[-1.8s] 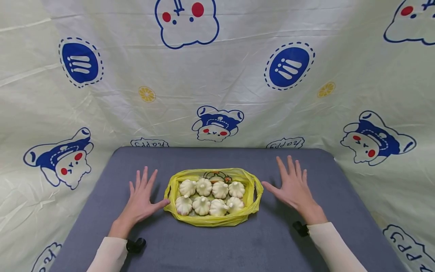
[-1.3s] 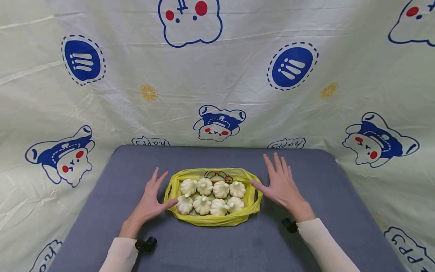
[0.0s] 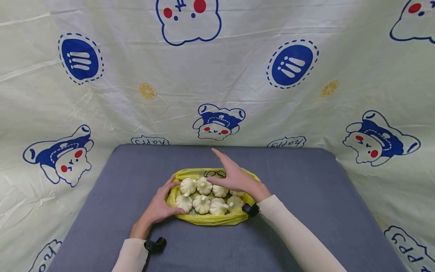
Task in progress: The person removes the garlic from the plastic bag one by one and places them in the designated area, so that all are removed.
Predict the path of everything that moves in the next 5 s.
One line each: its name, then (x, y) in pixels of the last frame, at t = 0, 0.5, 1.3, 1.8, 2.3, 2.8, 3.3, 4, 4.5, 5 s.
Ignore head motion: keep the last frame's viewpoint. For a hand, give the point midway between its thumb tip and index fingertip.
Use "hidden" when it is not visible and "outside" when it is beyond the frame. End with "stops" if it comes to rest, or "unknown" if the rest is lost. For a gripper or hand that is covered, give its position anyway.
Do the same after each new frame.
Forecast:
white garlic bulb: (188, 187) (188, 187) (188, 187) (188, 187) (188, 186) (188, 187) (188, 186) (187, 180) (190, 174) (208, 170)
right hand: (218, 162) (204, 164) (197, 176) (197, 179) (196, 181) (196, 183) (196, 182) (198, 177) (203, 171) (221, 170)

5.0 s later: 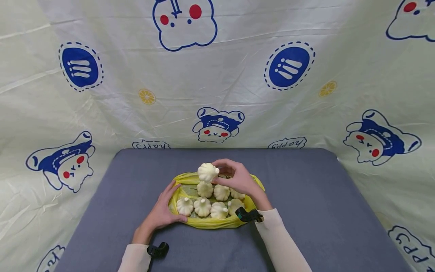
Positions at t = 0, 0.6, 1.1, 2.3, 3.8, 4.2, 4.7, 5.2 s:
white garlic bulb: (207, 173) (243, 175) (264, 173) (274, 180) (272, 181) stops
right hand: (221, 172) (254, 176) (276, 174) (285, 180) (283, 181) (283, 181) (285, 179) (283, 166)

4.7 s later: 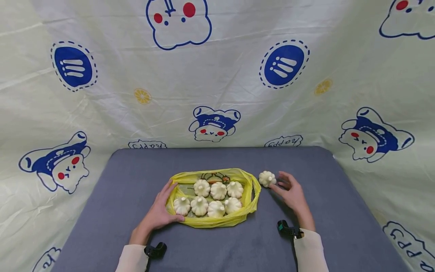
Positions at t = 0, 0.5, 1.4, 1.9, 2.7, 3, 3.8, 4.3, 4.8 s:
right hand: (282, 177) (280, 164) (245, 160) (224, 163) (203, 173) (201, 176) (205, 185) (207, 187) (206, 182)

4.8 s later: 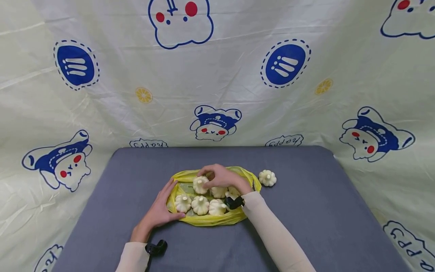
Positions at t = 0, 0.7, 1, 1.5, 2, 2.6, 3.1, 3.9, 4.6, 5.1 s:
white garlic bulb: (200, 184) (206, 178) (212, 177) (224, 177) (241, 175) (262, 175) (274, 173) (285, 175) (285, 179) (285, 180)
right hand: (207, 181) (215, 174) (222, 174) (234, 174) (252, 173) (271, 173) (283, 172) (295, 173) (296, 176) (295, 177)

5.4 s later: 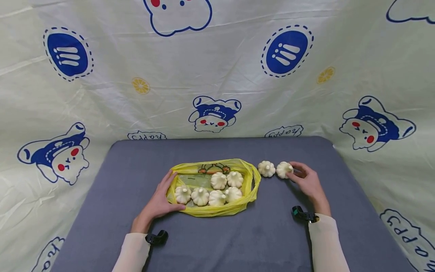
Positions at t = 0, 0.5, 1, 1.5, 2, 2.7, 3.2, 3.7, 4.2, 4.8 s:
right hand: (294, 167) (292, 167) (291, 167) (291, 167) (291, 167) (290, 158) (262, 155) (223, 165) (194, 181) (188, 184)

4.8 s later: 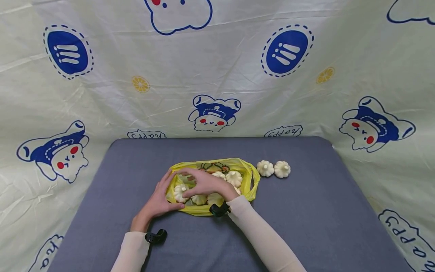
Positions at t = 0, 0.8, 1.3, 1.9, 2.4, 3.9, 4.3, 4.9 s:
white garlic bulb: (181, 193) (181, 193) (181, 193) (181, 191) (182, 184) (218, 164) (231, 160) (258, 154)
right hand: (188, 183) (188, 188) (189, 190) (189, 187) (191, 181) (227, 161) (241, 157) (267, 151)

